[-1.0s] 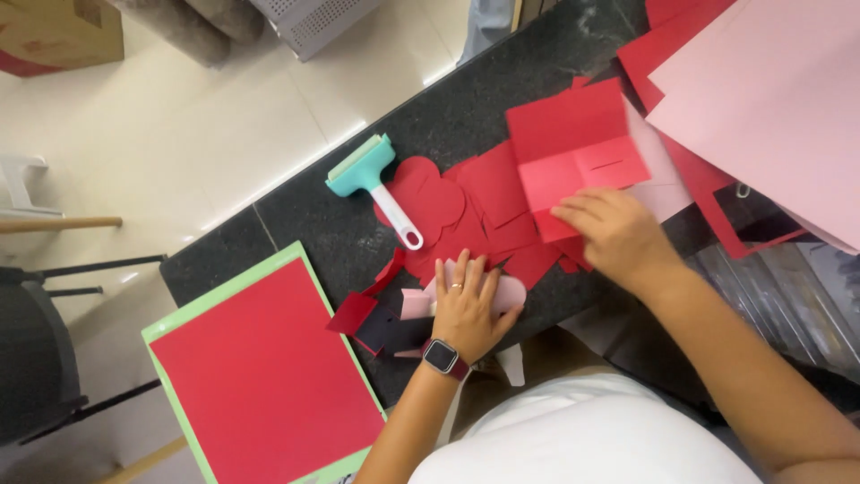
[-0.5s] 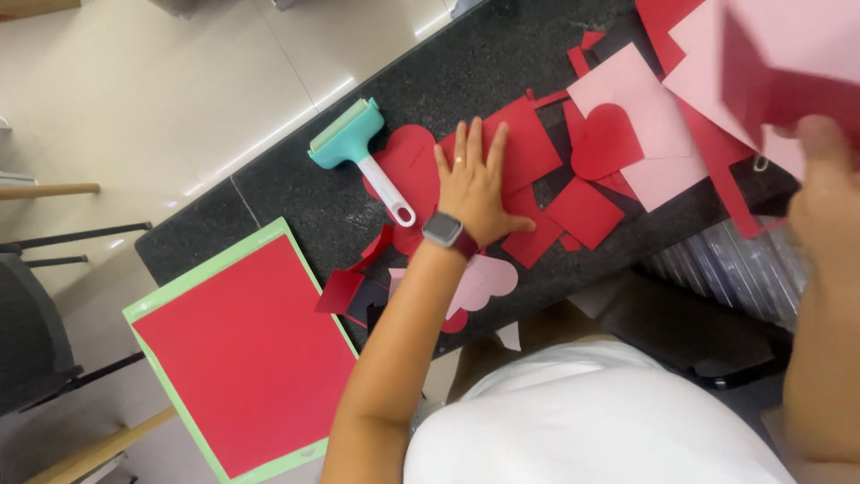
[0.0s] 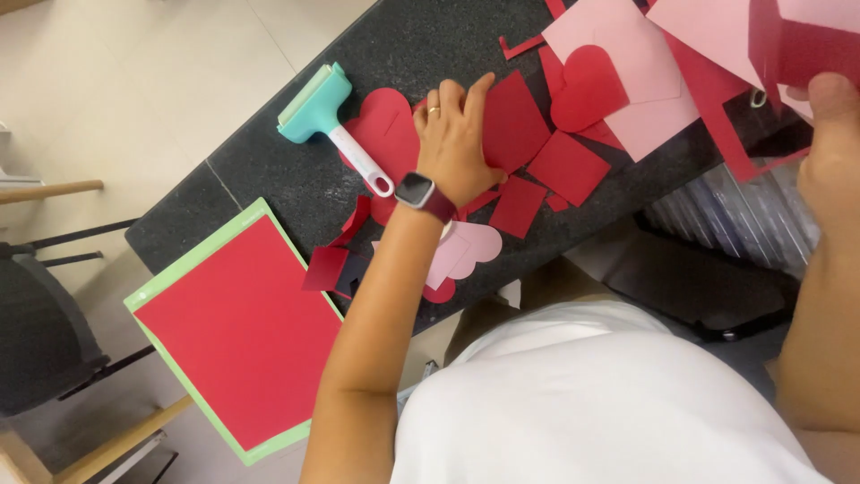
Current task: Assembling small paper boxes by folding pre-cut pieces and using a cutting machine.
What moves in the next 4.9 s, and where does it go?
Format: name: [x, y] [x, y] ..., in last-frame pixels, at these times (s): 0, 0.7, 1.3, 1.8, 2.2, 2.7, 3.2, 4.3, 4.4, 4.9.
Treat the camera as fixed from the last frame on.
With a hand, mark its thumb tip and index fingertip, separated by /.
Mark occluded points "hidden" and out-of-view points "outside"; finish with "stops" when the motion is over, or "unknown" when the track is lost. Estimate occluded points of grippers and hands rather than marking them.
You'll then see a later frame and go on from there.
red creased card with slit: [810, 47] [616, 64] [608, 56] [691, 27] [584, 81] [511, 185] stops
large red square sheet: hidden hidden hidden hidden [466, 159] [466, 159] [466, 158] [542, 44] [526, 57] [481, 108]
red rectangular card: [505, 124] [399, 179] [360, 209] stops
black rectangular paper piece: hidden [487, 151] [487, 151] [483, 154] [418, 165] [414, 191] [412, 199] stops
small red folded box with black panel: [337, 272] [337, 272] [337, 272] [337, 272] [337, 272] [337, 272] [337, 272] [337, 272] [337, 272] [309, 279]
left hand: [503, 181]/[487, 78] [387, 219]/[389, 207] [461, 192]/[498, 127] [464, 142]/[477, 111] [389, 162]/[399, 157] [405, 190]/[395, 162] [442, 260]/[389, 219] [433, 254]/[401, 224] [432, 252]/[405, 225] [387, 258]/[342, 234]
right hand: [831, 79]/[801, 80] [665, 97]/[652, 90] [668, 74]/[654, 65] [739, 65]/[739, 55] [626, 142]/[579, 144] [483, 177]/[427, 99] [459, 167]/[435, 98] [640, 22]/outside [617, 41]/outside [546, 118]/[543, 57]

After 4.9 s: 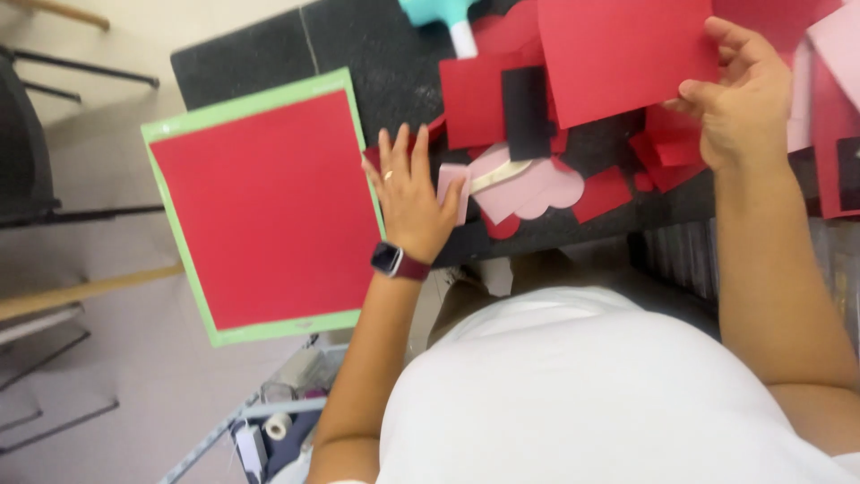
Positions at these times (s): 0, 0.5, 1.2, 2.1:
small red folded box with black panel: [375, 164] [383, 168] [395, 172] [360, 245]
small pink folded paper piece: [453, 192] [453, 192] [476, 175] [478, 167]
left hand: [462, 173]/[429, 130] [429, 153]/[446, 126] [399, 216]/[395, 196] [441, 342]/[439, 331]
right hand: [681, 87]/[713, 20] [667, 92]/[688, 41] [512, 231]/[492, 201] [525, 203]/[501, 166]

